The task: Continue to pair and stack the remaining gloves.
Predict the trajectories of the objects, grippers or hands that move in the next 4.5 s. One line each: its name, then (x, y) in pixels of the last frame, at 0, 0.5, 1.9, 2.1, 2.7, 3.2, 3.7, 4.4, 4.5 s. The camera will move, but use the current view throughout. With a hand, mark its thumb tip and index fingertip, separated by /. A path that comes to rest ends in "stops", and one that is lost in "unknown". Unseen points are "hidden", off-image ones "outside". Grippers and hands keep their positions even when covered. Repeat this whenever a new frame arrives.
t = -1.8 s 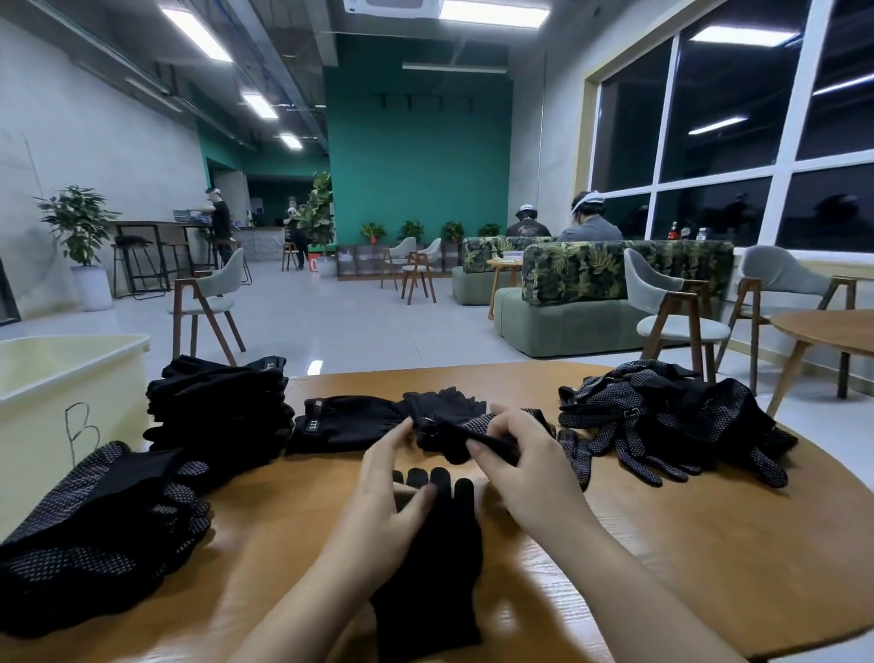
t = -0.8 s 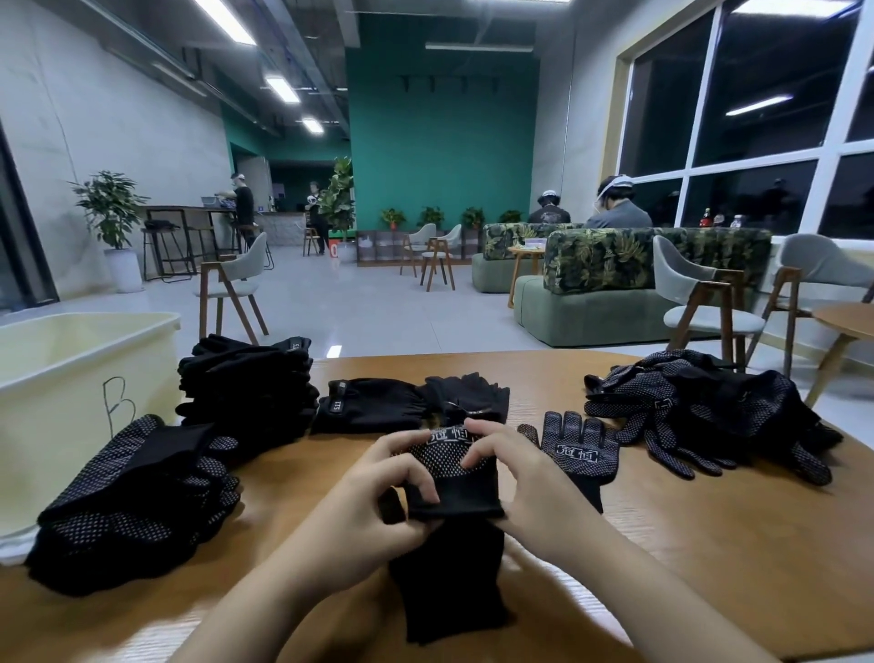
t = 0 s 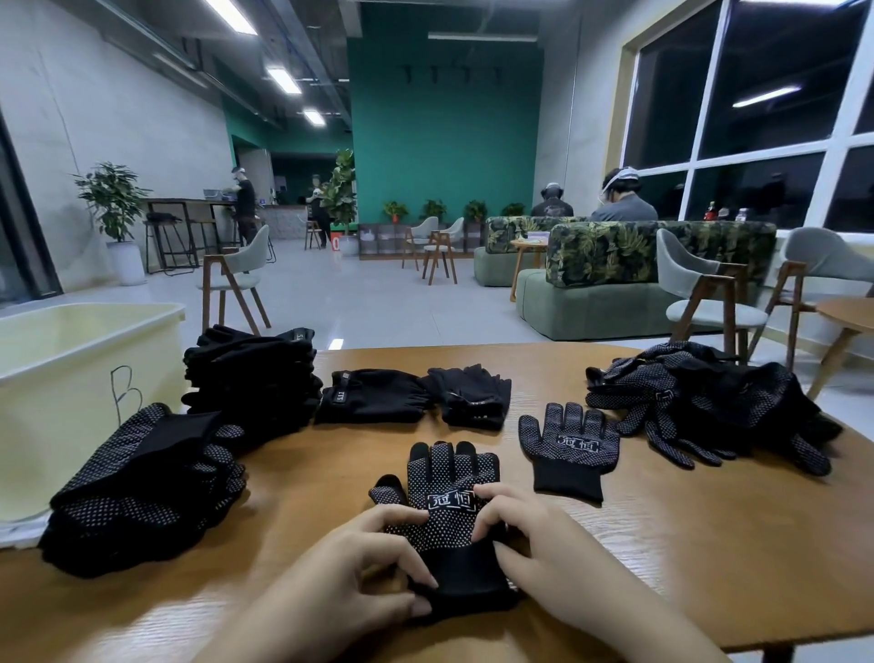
left hand: (445, 625)/(441, 600) (437, 632)/(443, 593) (415, 454)/(419, 430) (429, 463)/(431, 448) (432, 464)/(422, 432) (429, 464)/(420, 424) (432, 654)/(438, 503) (434, 621)/(458, 571) (430, 615)/(461, 581)
right hand: (492, 541)/(475, 552) (500, 529)/(469, 552) (475, 451)/(463, 430) (455, 455)/(446, 435) (450, 453)/(445, 432) (444, 470)/(442, 448) (512, 600)/(452, 521) (487, 570)/(457, 546) (490, 565)/(466, 553)

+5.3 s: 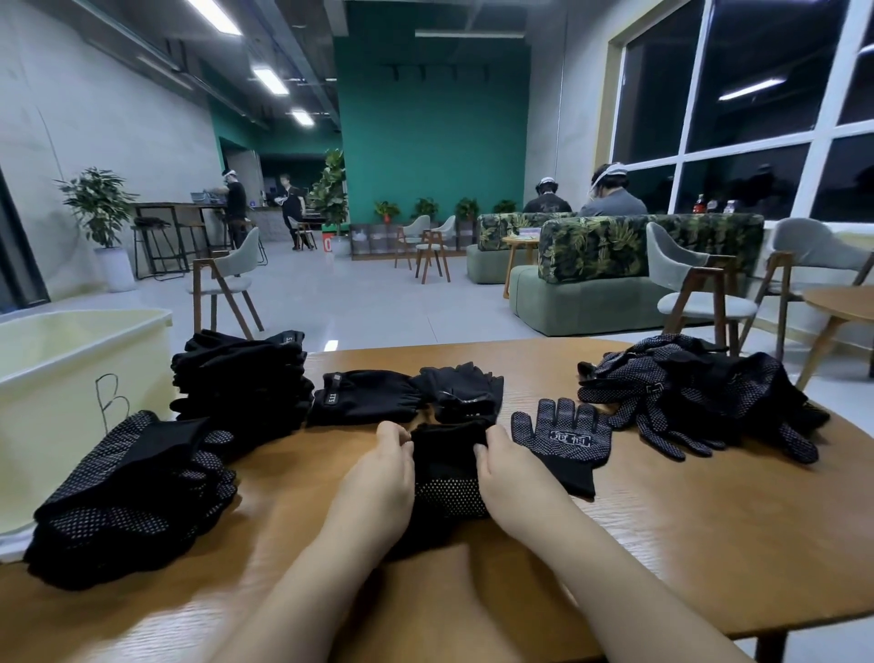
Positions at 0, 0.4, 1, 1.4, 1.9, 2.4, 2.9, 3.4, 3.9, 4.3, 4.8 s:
black dotted glove with logo: (448, 478) (440, 486) (442, 486) (427, 476) (406, 483) (358, 494) (325, 482) (254, 452) (183, 423) (177, 444) (196, 448)
left hand: (412, 436)/(410, 442) (427, 450)/(411, 438) (422, 489)/(432, 466) (414, 458)/(390, 421) (373, 463)/(376, 389) (332, 453)/(339, 392) (273, 452)/(304, 436) (194, 421)/(225, 385) (106, 411)/(148, 367) (116, 411)/(135, 392) (159, 425)/(178, 390)
right hand: (473, 441)/(483, 451) (466, 448)/(477, 446) (448, 491)/(450, 477) (426, 491)/(421, 471) (415, 461)/(421, 402) (341, 455)/(351, 457) (312, 417)/(311, 391) (241, 412)/(224, 363) (169, 376)/(163, 362) (164, 399)/(167, 387) (197, 431)/(200, 391)

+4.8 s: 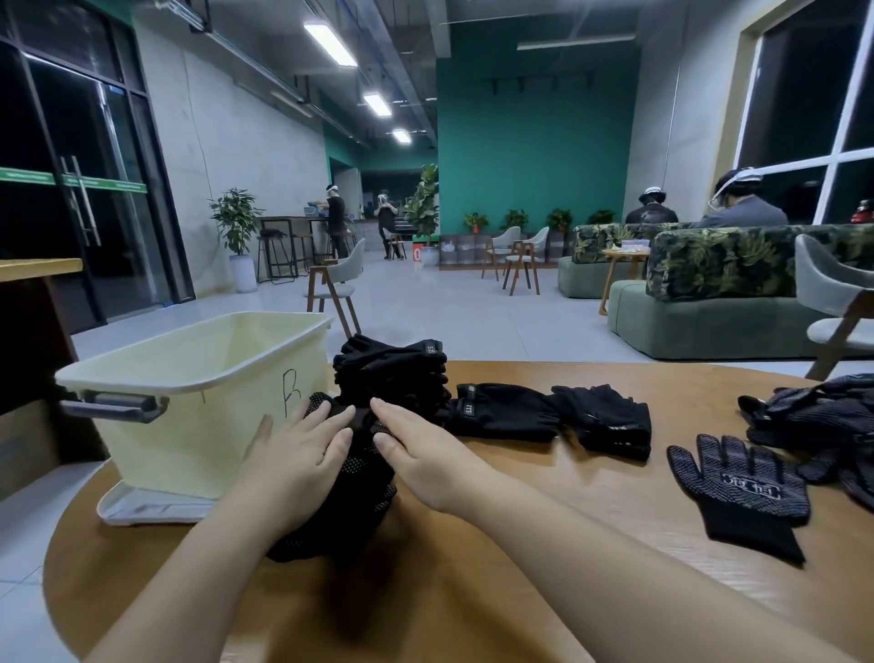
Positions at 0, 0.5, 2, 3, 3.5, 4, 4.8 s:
black knit glove: hidden hidden outside (836, 476) (681, 508) (679, 525) (647, 566)
black dotted glove with logo: (743, 493) (743, 493) (743, 493) (743, 493) (743, 493) (772, 527) (820, 534)
left hand: (343, 422)/(352, 391) (475, 415)/(457, 372) (626, 520)/(607, 459) (642, 529)/(609, 454) (623, 537)/(633, 485) (627, 559)/(655, 499) (550, 521)/(579, 510)
right hand: (377, 432)/(373, 393) (495, 443)/(510, 382) outside (683, 470)/(720, 387) (693, 522)/(645, 488) (672, 552)/(624, 527) (656, 533)/(637, 499)

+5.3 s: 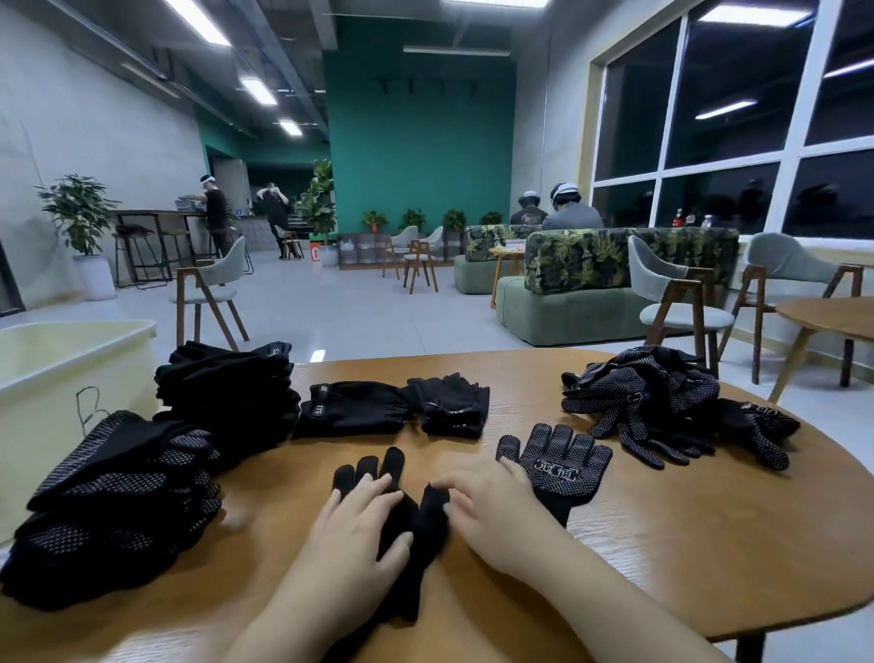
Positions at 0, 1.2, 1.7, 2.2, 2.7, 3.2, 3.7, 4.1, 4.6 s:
black knit glove: (407, 526) (397, 543) (398, 532) (403, 531) (411, 555) (411, 555) (416, 558) (436, 540) (427, 548)
black dotted glove with logo: hidden hidden hidden hidden hidden hidden (666, 372) (653, 368) (618, 365)
left hand: (418, 523)/(408, 472) (399, 514)/(389, 481) (401, 519)/(387, 473) (412, 531)/(419, 484) (421, 566)/(443, 536) (453, 509)/(457, 498) (425, 483)/(418, 489) (437, 453)/(437, 461) (426, 479)/(445, 465)
right hand: (445, 487)/(425, 469) (401, 485)/(388, 478) (413, 466)/(395, 474) (436, 471)/(431, 467) (549, 424)/(554, 401) (638, 410)/(653, 377) (640, 388)/(648, 368) (638, 383)/(643, 348) (612, 377)/(607, 327)

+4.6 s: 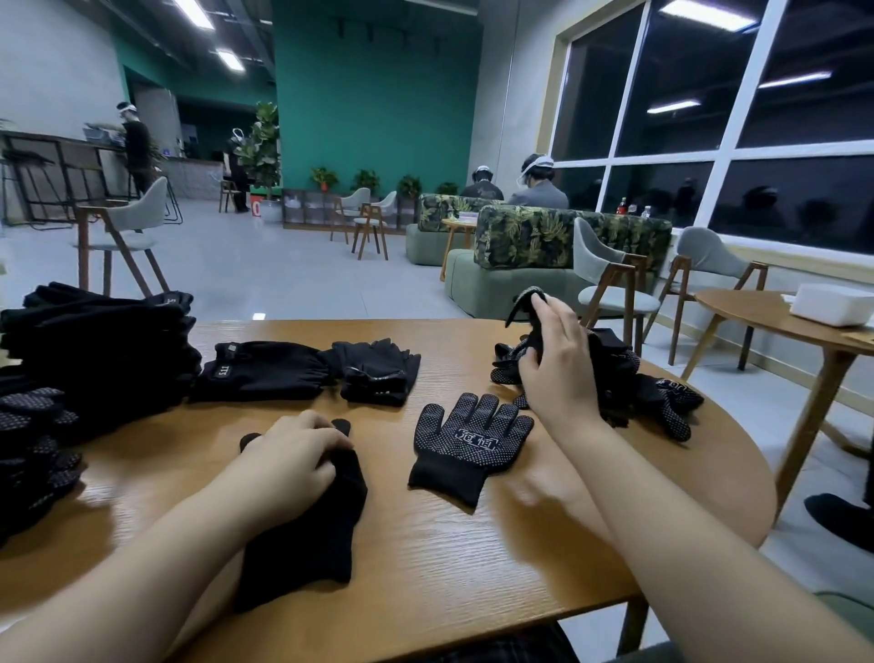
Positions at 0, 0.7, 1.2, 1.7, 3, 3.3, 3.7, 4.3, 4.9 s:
black knit glove: (307, 526) (272, 552) (272, 552) (272, 552) (272, 552) (272, 552) hidden hidden hidden
black dotted glove with logo: (546, 335) (427, 408) (412, 400) (373, 381) (301, 484) (294, 494) (295, 503) (310, 500) (314, 501)
left hand: (336, 449)/(360, 433) (371, 443)/(380, 420) (348, 510)/(366, 441) (368, 400)/(377, 336) (287, 532)/(283, 517) (261, 577)/(290, 551) (234, 572)/(271, 582) (279, 439)/(279, 423) (282, 449)/(295, 421)
right hand: (539, 347)/(538, 295) (437, 427)/(442, 353) (453, 408)/(461, 411) (397, 367)/(390, 357) (354, 508)/(317, 513) (350, 525)/(309, 533) (352, 526)/(319, 551) (316, 430)/(326, 413) (333, 418)/(349, 407)

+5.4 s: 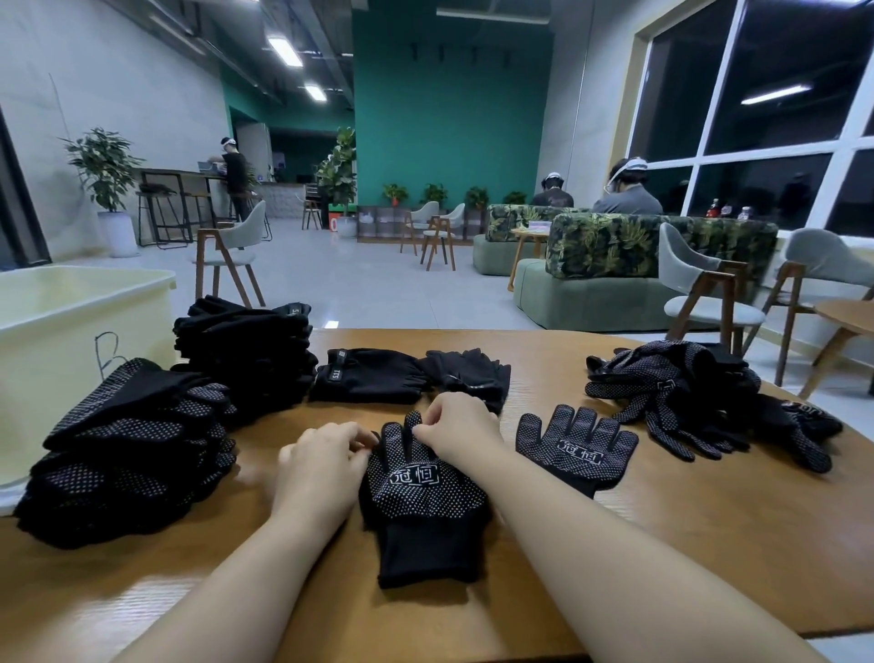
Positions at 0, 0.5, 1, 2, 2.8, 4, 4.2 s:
black dotted glove with logo: (426, 500) (421, 502) (421, 503) (421, 503) (426, 502) (410, 458) (407, 460)
left hand: (365, 434)/(377, 431) (373, 428)/(375, 432) (366, 424)/(364, 428) (381, 564)/(433, 475) (398, 558)/(416, 539) (384, 443)/(361, 449) (385, 436)/(358, 447)
right hand: (417, 424)/(420, 432) (395, 427)/(392, 433) (404, 422)/(397, 427) (466, 551)/(423, 491) (485, 552)/(452, 531) (439, 436)/(452, 429) (423, 434)/(431, 426)

